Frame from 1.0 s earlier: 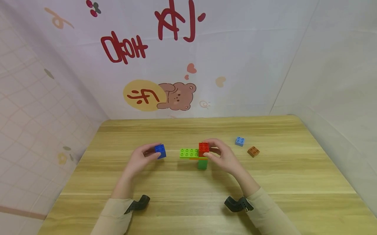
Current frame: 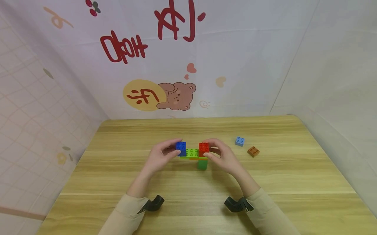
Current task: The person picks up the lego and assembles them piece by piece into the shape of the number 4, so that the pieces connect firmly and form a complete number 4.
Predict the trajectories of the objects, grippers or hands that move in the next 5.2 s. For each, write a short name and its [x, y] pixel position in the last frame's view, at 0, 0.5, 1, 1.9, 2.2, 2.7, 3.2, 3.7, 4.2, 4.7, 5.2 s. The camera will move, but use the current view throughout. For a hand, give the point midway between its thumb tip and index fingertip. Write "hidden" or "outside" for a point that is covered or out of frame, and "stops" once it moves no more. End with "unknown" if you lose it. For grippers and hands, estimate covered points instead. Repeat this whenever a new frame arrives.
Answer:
right hand: [204, 149] [203, 149] [204, 149] [203, 149] [203, 149] [203, 149] [203, 149] [203, 149] [204, 149] [204, 149] [213, 148]

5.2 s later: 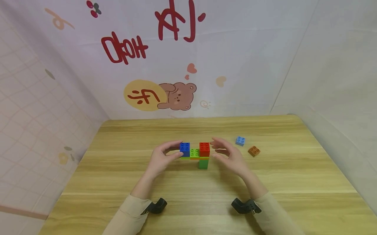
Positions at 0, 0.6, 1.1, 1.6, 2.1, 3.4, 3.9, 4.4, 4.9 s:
brown lego brick: [254, 151] [254, 151] [254, 151] [254, 151] [255, 151] [247, 151] [236, 153] [227, 149] [219, 145]
right hand: [213, 147] [246, 151] [254, 150] [256, 152] [256, 152] [248, 153] [238, 153] [228, 150] [221, 146]

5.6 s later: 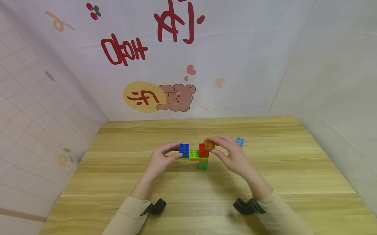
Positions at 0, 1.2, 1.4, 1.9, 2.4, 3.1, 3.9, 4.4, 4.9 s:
right hand: [210, 146] [204, 146] [204, 146] [204, 146] [203, 146] [203, 146] [203, 145] [211, 146] [231, 145]

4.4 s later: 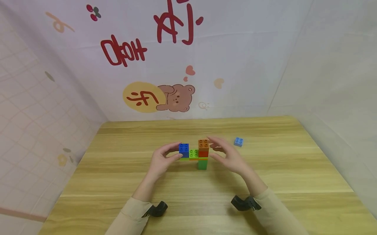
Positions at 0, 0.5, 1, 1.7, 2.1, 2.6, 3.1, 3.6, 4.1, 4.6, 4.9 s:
light blue lego brick: [239, 142] [239, 142] [239, 142] [239, 142] [238, 141] [238, 142] [227, 138] [215, 134] [199, 137] [186, 144] [183, 145]
right hand: [210, 146] [230, 145] [238, 141] [241, 141] [242, 141] [240, 142] [231, 138] [218, 135] [202, 138] [187, 145] [184, 146]

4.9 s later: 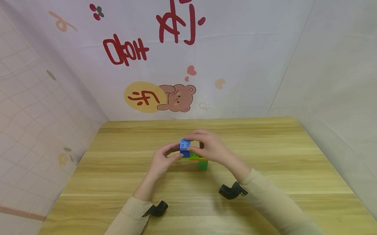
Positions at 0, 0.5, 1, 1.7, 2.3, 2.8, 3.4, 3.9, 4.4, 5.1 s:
right hand: [185, 146] [186, 146] [186, 147] [186, 147] [186, 147] [187, 147] [188, 147] [194, 142] [212, 143] [211, 149]

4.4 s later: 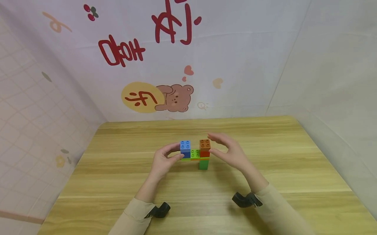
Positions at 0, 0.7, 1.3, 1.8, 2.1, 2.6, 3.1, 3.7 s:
dark blue lego brick: [186, 155] [186, 155] [186, 153] [188, 150] [188, 147] stops
light blue lego brick: [186, 146] [185, 146] [186, 144] [187, 141] stops
right hand: [209, 143] [208, 150] [209, 151] [212, 150] [211, 148] stops

